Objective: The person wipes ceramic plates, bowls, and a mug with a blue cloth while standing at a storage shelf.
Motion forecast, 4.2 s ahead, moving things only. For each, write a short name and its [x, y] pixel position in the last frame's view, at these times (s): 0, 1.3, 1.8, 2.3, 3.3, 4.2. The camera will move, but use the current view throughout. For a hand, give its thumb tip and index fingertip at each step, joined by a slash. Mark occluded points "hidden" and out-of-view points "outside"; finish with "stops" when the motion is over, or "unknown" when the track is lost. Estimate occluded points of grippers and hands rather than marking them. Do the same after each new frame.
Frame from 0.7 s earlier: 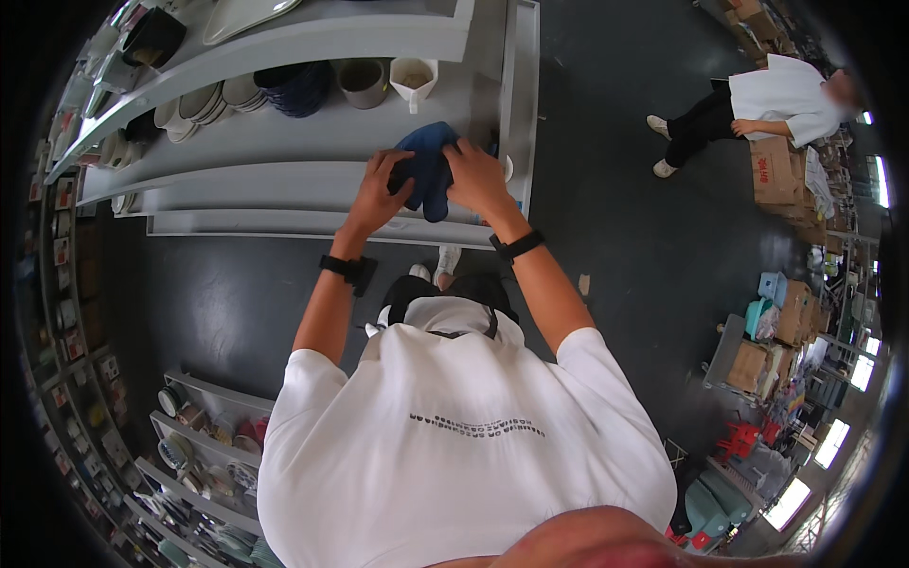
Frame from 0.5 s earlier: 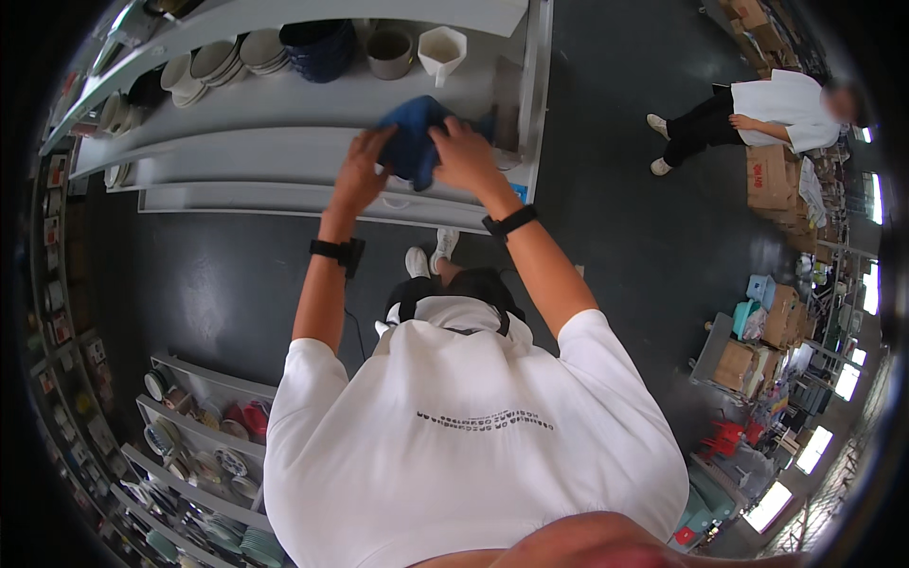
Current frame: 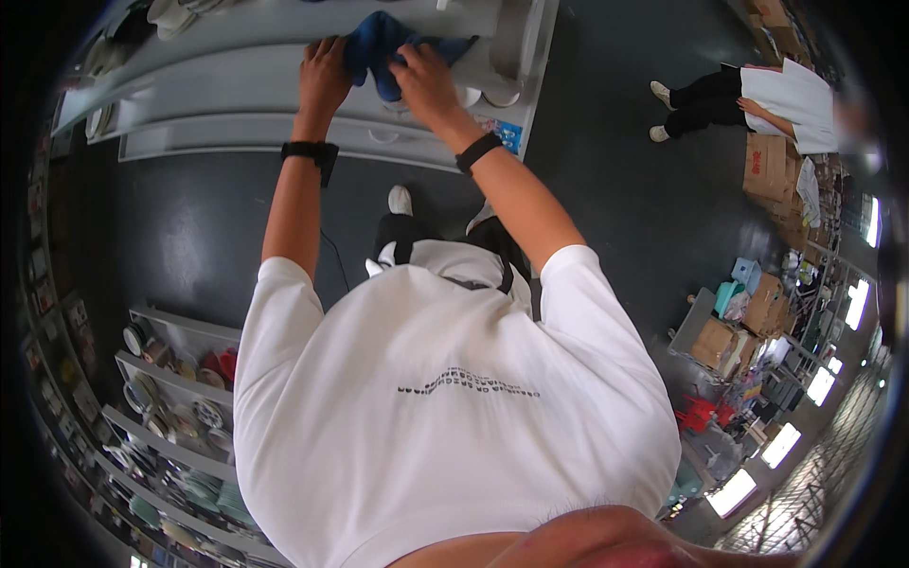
blue cloth: [381, 51] [540, 116] [539, 25] [521, 40] [510, 74] [519, 132]
left hand: [345, 60]/[348, 36] [543, 154]/[544, 128] [535, 114]/[517, 102] [519, 130]/[512, 114] [517, 137]/[510, 127] [501, 159]/[492, 151]
right hand: [402, 78]/[392, 66] [545, 122]/[543, 107] [542, 29]/[540, 18] [514, 58]/[508, 55] [511, 100]/[509, 99] [514, 145]/[507, 141]

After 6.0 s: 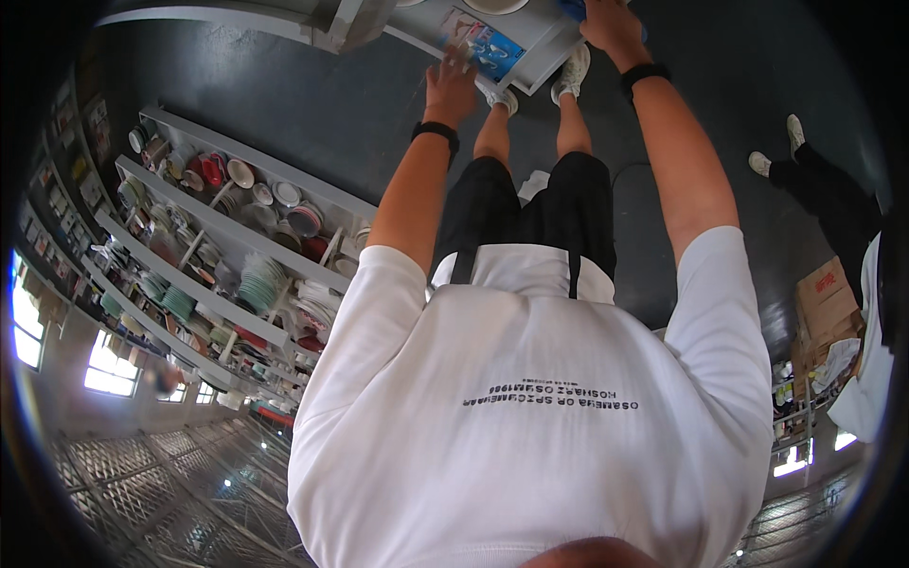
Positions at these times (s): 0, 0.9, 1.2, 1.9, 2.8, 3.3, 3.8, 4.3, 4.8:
blue cloth: [585, 11] [564, 16] hidden hidden [547, 27] [417, 111] outside outside outside
left hand: [469, 88]/[472, 63] [489, 72]/[473, 71] [486, 74]/[471, 74] [483, 74]/[469, 70] [452, 86]/[449, 77] [400, 131]/[428, 87] [212, 37]/[183, 6] outside [300, 4]/outside
right hand: [583, 20]/outside [581, 25]/[579, 1] [609, 6]/outside outside [545, 37]/[543, 21] [422, 117]/[431, 93] [202, 56]/[184, 18] [306, 10]/outside [291, 3]/outside

